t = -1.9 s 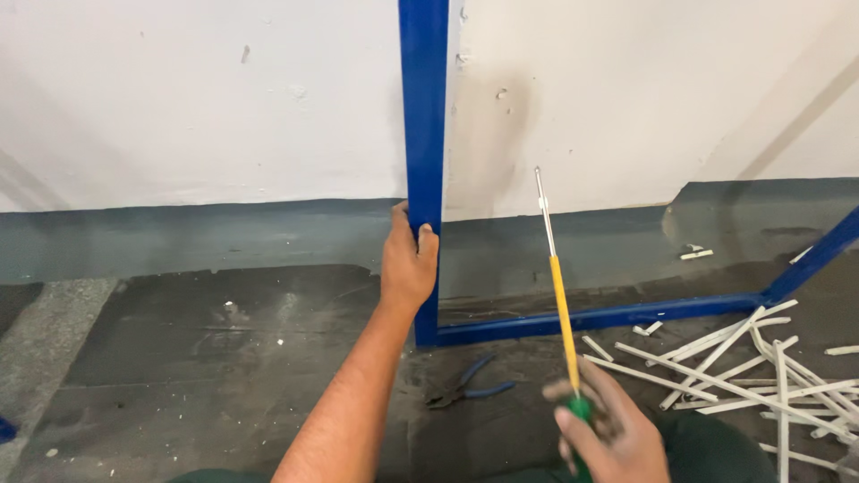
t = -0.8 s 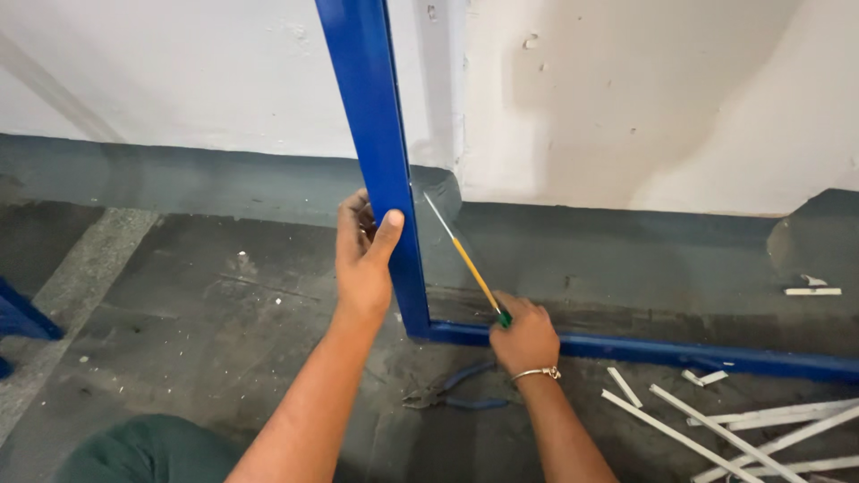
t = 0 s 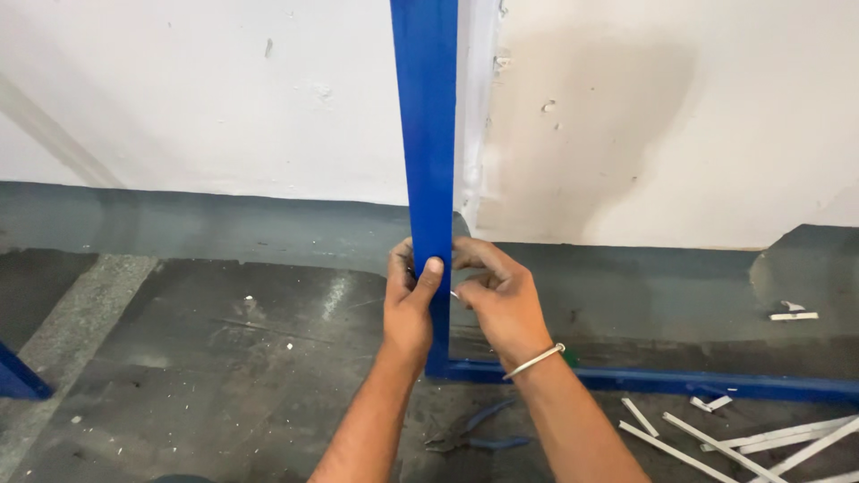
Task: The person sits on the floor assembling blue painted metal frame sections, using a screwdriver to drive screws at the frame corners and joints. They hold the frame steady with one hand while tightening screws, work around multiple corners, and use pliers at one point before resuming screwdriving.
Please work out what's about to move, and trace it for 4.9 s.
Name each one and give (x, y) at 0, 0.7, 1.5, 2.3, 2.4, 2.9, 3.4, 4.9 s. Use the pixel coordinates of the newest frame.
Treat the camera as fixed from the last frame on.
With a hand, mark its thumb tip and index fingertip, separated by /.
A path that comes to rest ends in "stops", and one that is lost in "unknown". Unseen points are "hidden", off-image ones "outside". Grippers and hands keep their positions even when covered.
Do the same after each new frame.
left hand: (436, 260)/(430, 242) (434, 260)/(427, 242) (431, 279)/(415, 271) (416, 304)/(410, 303) (397, 314)/(406, 318) (452, 385)/(455, 380) (432, 444)/(434, 427) outside
right hand: (462, 290)/(451, 249) (458, 293)/(448, 253) (537, 386)/(530, 342) (557, 390)/(546, 349) (555, 388)/(543, 349) (529, 393)/(516, 358) (452, 441)/(437, 425) outside

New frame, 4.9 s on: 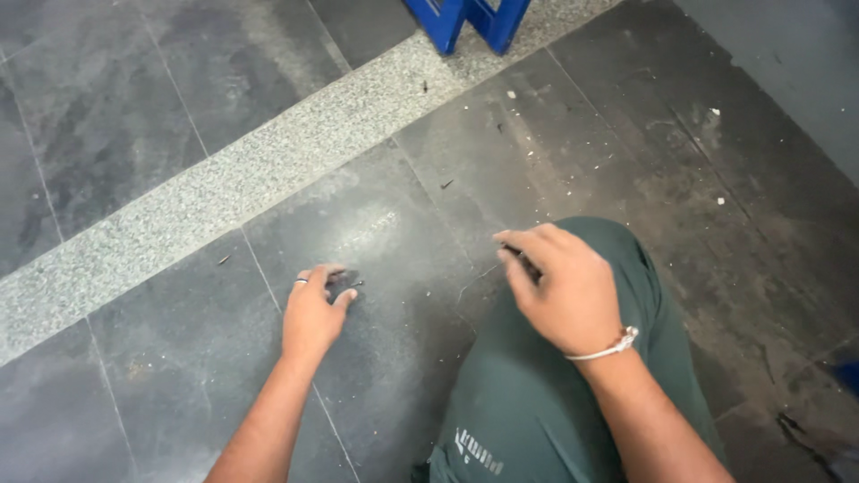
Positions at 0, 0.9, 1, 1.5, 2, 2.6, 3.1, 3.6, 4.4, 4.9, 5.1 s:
small dark screw: (358, 282) (265, 241) (309, 256) (582, 353) outside outside outside outside outside outside outside
left hand: (352, 293)/(341, 270) (275, 235)/(267, 233) (348, 199)/(339, 191) outside outside outside outside outside outside outside outside
right hand: (506, 255)/(503, 239) (549, 274)/(549, 254) (614, 289)/(606, 268) outside outside outside outside outside outside outside outside

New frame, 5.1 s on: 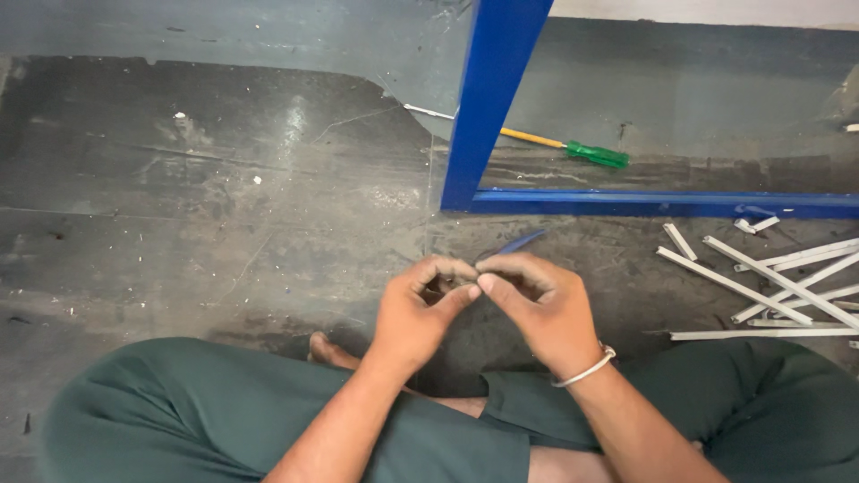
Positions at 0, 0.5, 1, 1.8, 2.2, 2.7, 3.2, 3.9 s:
screwdriver with green handle and yellow shaft: (523, 136) (523, 136) (523, 136) (522, 143) (646, 139) (480, 273) (486, 266) (478, 290)
small dark screw: (476, 275) (478, 274) (476, 274) (429, 260) (372, 254) (273, 245) (285, 233) (290, 240)
left hand: (475, 290)/(472, 275) (472, 285)/(471, 272) (466, 278)/(473, 268) (415, 257)/(423, 264) (390, 250)/(398, 229) (249, 243)/(260, 206) (264, 235)/(273, 205) (270, 238)/(278, 209)
right hand: (486, 284)/(485, 268) (493, 278)/(486, 267) (501, 269)/(492, 266) (591, 176)/(598, 141) (678, 225)/(662, 236) (529, 341)/(555, 329) (544, 337)/(561, 309) (541, 388)/(568, 358)

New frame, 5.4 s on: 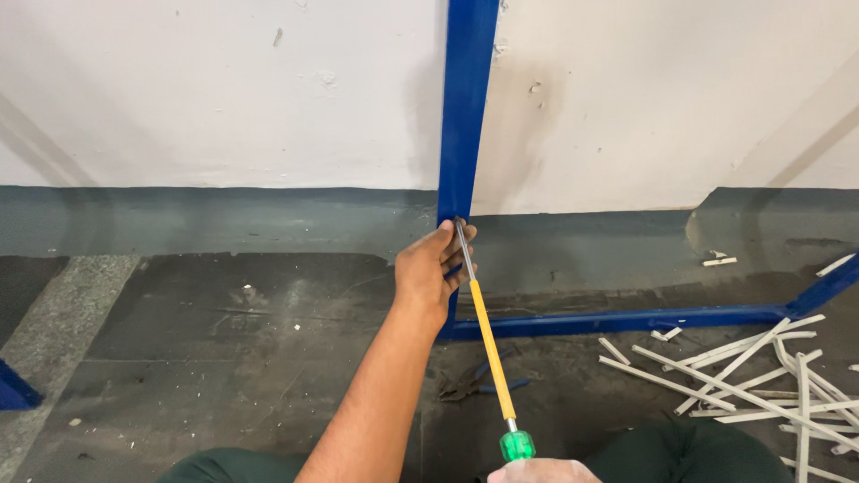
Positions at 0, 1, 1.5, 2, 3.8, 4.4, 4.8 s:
screwdriver with green handle and yellow shaft: (494, 360) (488, 327) (481, 327) (476, 343) (496, 345) (488, 351) (509, 362)
left hand: (448, 224)/(463, 227) (450, 209)/(442, 194) (448, 206)/(440, 192) (447, 206)/(440, 194) (436, 206)/(434, 195) (444, 211)/(443, 202) (448, 219)/(438, 205)
right hand: outside/(492, 467) (539, 448)/(505, 412) (514, 447)/(493, 427) (471, 435)/(470, 413) (526, 412)/(489, 428) (527, 406)/(486, 410) (547, 388)/(476, 377)

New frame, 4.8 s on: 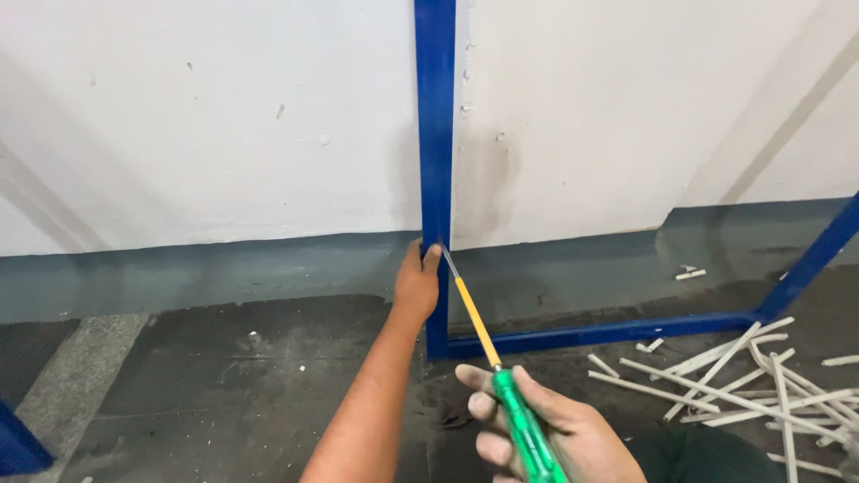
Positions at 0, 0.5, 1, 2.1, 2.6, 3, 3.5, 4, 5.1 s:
screwdriver with green handle and yellow shaft: (493, 357) (480, 334) (458, 336) (457, 337) (457, 332) (449, 339) (441, 337) (402, 325) (543, 327)
left hand: (436, 251)/(427, 240) (483, 424)/(481, 390) (473, 427)/(451, 394) (481, 412)/(483, 388) (479, 401)/(447, 356) (440, 400)/(430, 363) (436, 379)/(415, 357) (357, 381)/(330, 354) (509, 344)/(492, 318)
right hand: (524, 373)/(468, 374) (499, 334)/(464, 339) (466, 264)/(471, 235) (444, 254)/(443, 221) (442, 255)/(444, 222) (443, 256)/(443, 224) (444, 257)/(444, 224) (444, 257)/(445, 223) (528, 337)/(533, 316)

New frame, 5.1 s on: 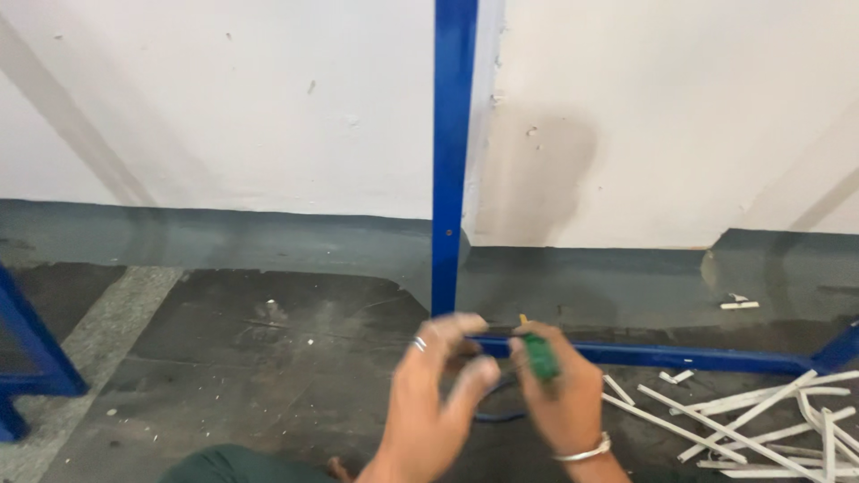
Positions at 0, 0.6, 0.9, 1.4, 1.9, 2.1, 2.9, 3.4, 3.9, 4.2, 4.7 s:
screwdriver with green handle and yellow shaft: (532, 342) (601, 329) (613, 331) (602, 322) (606, 326) (587, 327) (596, 323) (609, 270) (606, 257) (599, 250) (603, 243)
small dark screw: (448, 232) hidden hidden hidden (428, 291) (449, 297) (473, 264) (482, 229) (476, 228) (475, 224) (472, 221)
left hand: (480, 357)/(467, 326) (469, 230)/(460, 229) (477, 237)/(468, 233) (425, 304)/(420, 285) (412, 297)/(423, 293) (431, 298)/(443, 297) (463, 269)/(472, 269) (474, 238)/(482, 234) (461, 238)/(435, 229) (476, 235)/(465, 228) (475, 235)/(465, 229)
right hand: (514, 350)/(523, 328) (630, 315)/(603, 320) (646, 310)/(619, 323) (671, 334)/(656, 331) (713, 333)/(687, 344) (694, 333)/(670, 340) (661, 366)/(652, 333) (682, 301)/(660, 272) (666, 282)/(655, 247) (658, 273)/(654, 242) (653, 261)/(655, 242)

